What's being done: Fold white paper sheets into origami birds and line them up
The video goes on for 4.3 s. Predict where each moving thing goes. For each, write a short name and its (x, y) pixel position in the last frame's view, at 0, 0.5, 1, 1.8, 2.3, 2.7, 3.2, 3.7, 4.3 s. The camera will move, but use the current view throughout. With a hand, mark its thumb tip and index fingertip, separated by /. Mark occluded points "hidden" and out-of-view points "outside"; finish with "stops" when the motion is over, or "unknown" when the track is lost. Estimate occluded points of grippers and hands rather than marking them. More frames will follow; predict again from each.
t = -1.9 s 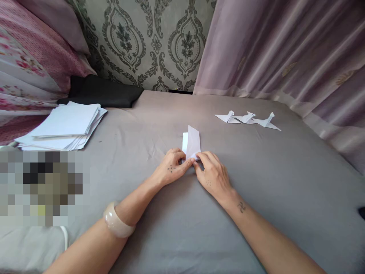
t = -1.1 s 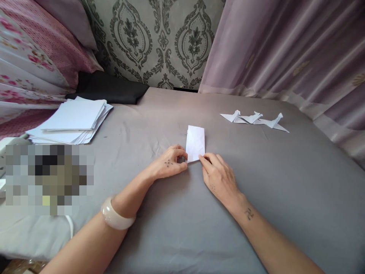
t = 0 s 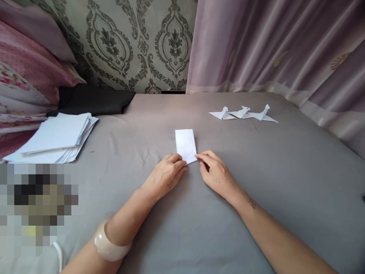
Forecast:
white origami paper sheet: (186, 145) (187, 145) (186, 146) (186, 146) (186, 148) (189, 148) (188, 148) (179, 156) (181, 156)
left hand: (185, 167)/(187, 167) (184, 169)/(188, 165) (184, 170)/(192, 161) (179, 173)/(182, 177) (165, 162)/(177, 158) (177, 167)/(190, 155) (180, 166)/(191, 164) (192, 173)/(198, 168) (194, 174)/(191, 176)
right hand: (204, 163)/(194, 157) (203, 172)/(190, 162) (204, 170)/(200, 157) (198, 173)/(189, 160) (202, 171)/(199, 160) (196, 161)/(193, 152) (204, 154)/(200, 149) (206, 166)/(197, 166) (206, 178)/(205, 181)

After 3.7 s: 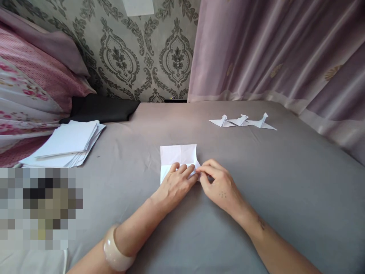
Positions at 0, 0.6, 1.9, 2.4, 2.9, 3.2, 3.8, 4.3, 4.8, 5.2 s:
left hand: (191, 178)/(197, 174) (193, 179)/(190, 181) stops
right hand: (205, 172)/(196, 171) (205, 183)/(204, 187) (207, 184)/(204, 182) (207, 179)/(205, 183) (208, 179)/(207, 183) (207, 179)/(207, 182) (210, 185)/(200, 185) (209, 187)/(200, 184) (213, 185)/(204, 180) (213, 187)/(202, 178)

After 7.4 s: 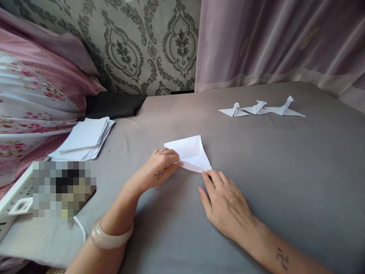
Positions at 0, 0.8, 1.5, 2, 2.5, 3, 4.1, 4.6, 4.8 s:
white origami paper sheet: (189, 153) (189, 153) (188, 153) (188, 153) (204, 154) (208, 153) (205, 154) stops
left hand: (182, 163)/(180, 167) (174, 156)/(177, 159) (177, 152)/(177, 158) (178, 160)/(178, 160) (180, 174)/(189, 173) (178, 173)/(185, 173) (182, 170)/(182, 174) (184, 176)/(192, 180) (185, 175)/(194, 179)
right hand: (202, 188)/(201, 174) (201, 188)/(200, 172) (198, 187)/(197, 170) (195, 186)/(196, 169) (211, 174)/(204, 176) (201, 173)/(201, 177) (198, 168)/(200, 171) (195, 162)/(201, 166) (217, 139)/(212, 139)

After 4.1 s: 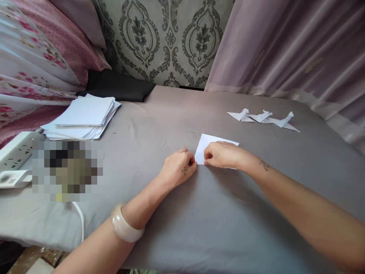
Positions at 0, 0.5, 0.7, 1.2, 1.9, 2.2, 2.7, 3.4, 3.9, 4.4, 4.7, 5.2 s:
white origami paper sheet: (216, 151) (213, 152) (215, 150) (210, 147) (208, 148) (207, 149) (207, 150) (205, 149) (207, 149) (217, 149) (211, 150) (199, 152)
left hand: (193, 163)/(191, 166) (196, 168)/(201, 173) (196, 168)/(202, 173) (197, 168)/(209, 167) (192, 162)/(194, 163) (190, 162)/(193, 165) (190, 161)/(193, 164) (178, 156)/(186, 155) (184, 155)/(194, 156) (191, 164)/(213, 150) (193, 158)/(207, 157) (208, 170)/(207, 172)
right hand: (209, 162)/(211, 166) (209, 156)/(211, 162) (238, 137)/(229, 137) (221, 163)/(216, 161) (211, 177)/(208, 162) (206, 181)/(205, 163) (194, 179)/(200, 166) (186, 181)/(194, 162) (201, 178)/(199, 171) (223, 159)/(227, 149) (227, 156)/(223, 149) (235, 169)/(222, 169)

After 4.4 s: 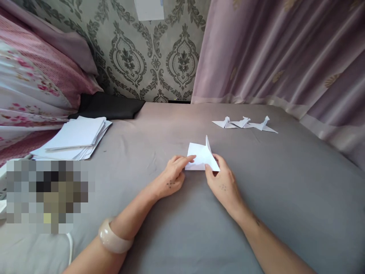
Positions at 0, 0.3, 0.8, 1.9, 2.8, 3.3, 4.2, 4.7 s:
white origami paper sheet: (202, 157) (197, 159) (186, 161) stops
left hand: (179, 174)/(197, 158) (180, 168)/(193, 165) (196, 178)/(196, 180) (200, 169)/(194, 175) (200, 169)/(193, 176) (199, 169)/(193, 177) (190, 171)/(186, 173) (189, 169)/(181, 173)
right hand: (207, 166)/(211, 156) (210, 162)/(208, 156) (218, 174)/(207, 175) (226, 184)/(212, 182) (225, 190)/(211, 188) (227, 180)/(214, 175) (206, 187)/(198, 178) (201, 187)/(195, 176)

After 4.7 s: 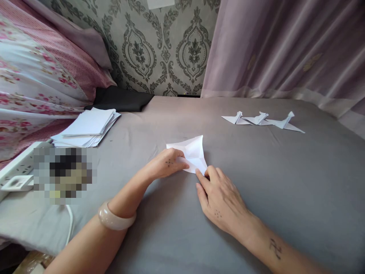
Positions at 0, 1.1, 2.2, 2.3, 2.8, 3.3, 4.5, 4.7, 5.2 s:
white origami paper sheet: (189, 155) (192, 156) (203, 159) (202, 158) (201, 158) (200, 159) (202, 160) (201, 160) (196, 157)
left hand: (189, 164)/(180, 168) (187, 162)/(190, 163) (176, 172)/(181, 172) (177, 171)/(181, 172) (178, 167)/(179, 171) (178, 166)/(182, 167) (193, 187)/(189, 180) (195, 187)/(192, 176) (193, 185)/(193, 177)
right hand: (200, 185)/(195, 172) (203, 173)/(203, 161) (199, 170)/(203, 177) (198, 169)/(204, 178) (199, 171)/(205, 175) (200, 172)/(204, 174) (216, 169)/(210, 166) (212, 168)/(205, 167) (199, 164)/(191, 164)

